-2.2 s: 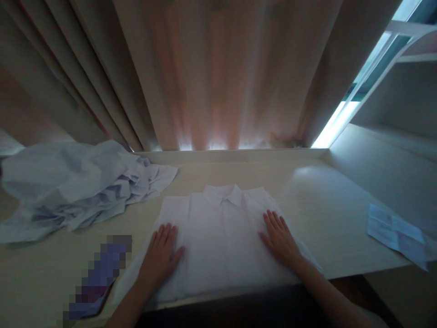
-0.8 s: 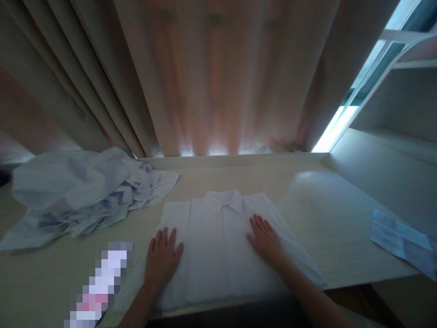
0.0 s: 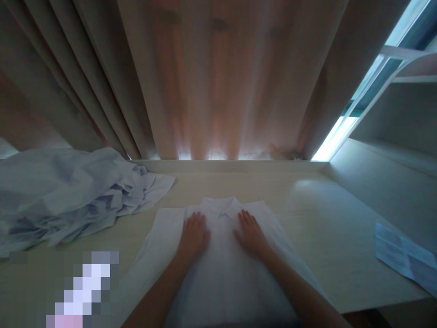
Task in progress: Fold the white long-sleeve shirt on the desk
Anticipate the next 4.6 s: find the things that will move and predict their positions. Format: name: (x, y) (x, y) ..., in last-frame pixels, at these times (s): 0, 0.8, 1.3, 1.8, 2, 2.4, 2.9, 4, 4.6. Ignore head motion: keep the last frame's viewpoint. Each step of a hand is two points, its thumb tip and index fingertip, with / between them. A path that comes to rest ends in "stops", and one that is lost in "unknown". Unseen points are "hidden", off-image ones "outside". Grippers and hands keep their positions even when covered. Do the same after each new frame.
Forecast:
left hand: (206, 231)/(203, 218) (210, 210)/(208, 202) (214, 211)/(214, 202) (175, 251)/(174, 235) (179, 253)/(173, 236) (171, 254)/(172, 237) (172, 254)/(172, 237) stops
right hand: (235, 232)/(239, 216) (223, 213)/(226, 202) (221, 214)/(225, 203) (253, 238)/(255, 224) stops

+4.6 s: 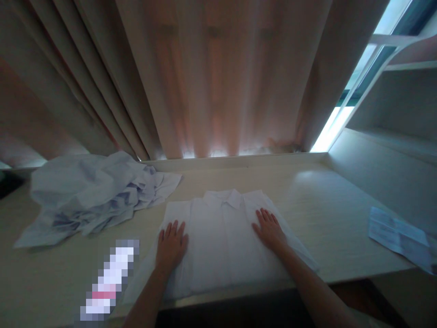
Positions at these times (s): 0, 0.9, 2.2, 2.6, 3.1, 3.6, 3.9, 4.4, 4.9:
left hand: (185, 236)/(183, 223) (186, 235)/(185, 223) (200, 236)/(193, 219) (209, 240)/(203, 223) (204, 239)/(201, 225) (161, 230)/(160, 232) (193, 245)/(189, 230) (196, 248)/(187, 230) (191, 249)/(187, 234)
right hand: (254, 224)/(258, 212) (253, 224)/(255, 211) (245, 227)/(246, 214) unknown

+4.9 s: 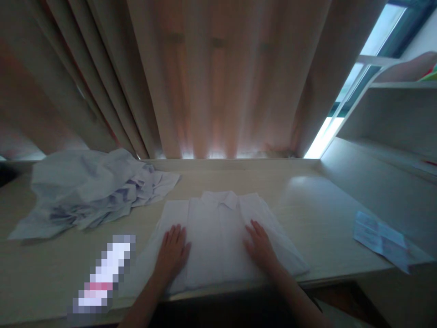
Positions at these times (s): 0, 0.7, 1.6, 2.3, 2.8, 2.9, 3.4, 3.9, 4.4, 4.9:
left hand: (187, 245)/(184, 231) outside/(165, 323) outside/(163, 300) (165, 284)/(158, 264) (163, 285)/(156, 264) (163, 286)/(156, 265) (163, 286)/(156, 266) (163, 286)/(156, 266) (175, 259)/(171, 243) (184, 250)/(180, 235)
right hand: (248, 240)/(247, 229) outside/(274, 320) outside/(275, 316) (270, 261)/(271, 245) (271, 259)/(273, 244) (276, 252)/(277, 241) (282, 235)/(281, 236) (274, 230)/(275, 236) (265, 226)/(265, 217) (252, 235)/(254, 222)

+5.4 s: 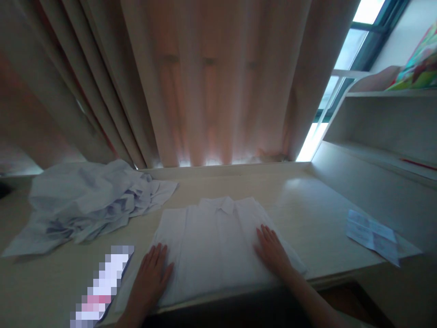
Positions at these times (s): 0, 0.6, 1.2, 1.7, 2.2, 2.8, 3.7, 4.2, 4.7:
left hand: (169, 267)/(166, 249) (170, 267)/(167, 250) (170, 267)/(168, 250) (171, 269)/(169, 251) (212, 248)/(210, 234) (202, 239)/(199, 225) (171, 229)/(163, 220) (168, 235)/(160, 225) (180, 229)/(176, 216)
right hand: (256, 246)/(257, 231) (255, 246)/(255, 232) (255, 246)/(256, 232) (254, 246)/(255, 231) (223, 243)/(220, 230) (224, 236)/(225, 222) (239, 218)/(242, 209) (245, 220)/(247, 212) (238, 219)/(240, 208)

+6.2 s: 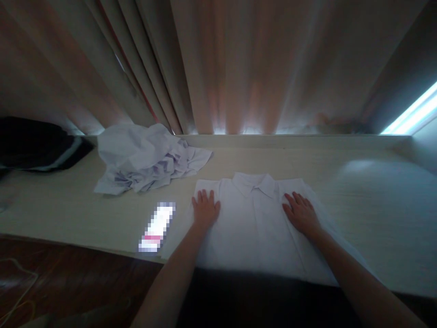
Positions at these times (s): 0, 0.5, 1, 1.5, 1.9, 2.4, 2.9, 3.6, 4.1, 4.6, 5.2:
left hand: (218, 202)/(211, 191) (200, 238)/(203, 228) (184, 273)/(195, 253) (185, 268)/(194, 257) (183, 268)/(190, 257) (187, 267)/(190, 259) (186, 267)/(189, 253) (171, 237)/(170, 226) (188, 271)/(193, 254) (189, 267)/(192, 255) (192, 267)/(194, 259)
right hand: (285, 205)/(287, 195) (328, 234)/(323, 225) (360, 282)/(341, 261) (355, 289)/(344, 263) (341, 287)/(337, 262) (345, 287)/(337, 264) (344, 285)/(338, 268) (340, 283)/(336, 266) (342, 287)/(333, 268) (340, 286)/(331, 274) (334, 286)/(332, 279)

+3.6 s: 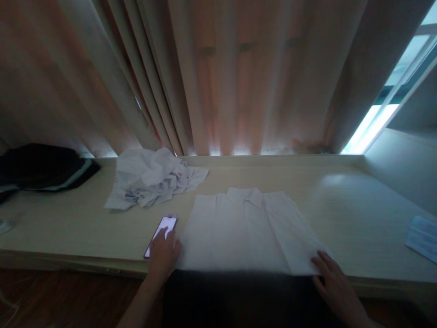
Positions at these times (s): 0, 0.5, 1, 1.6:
left hand: (177, 240)/(175, 232) (190, 272)/(194, 258) (191, 268)/(193, 260) (194, 266)/(195, 261)
right hand: (316, 273)/(313, 260) (317, 276)/(309, 261) (314, 273)/(308, 265) (309, 273)/(307, 267)

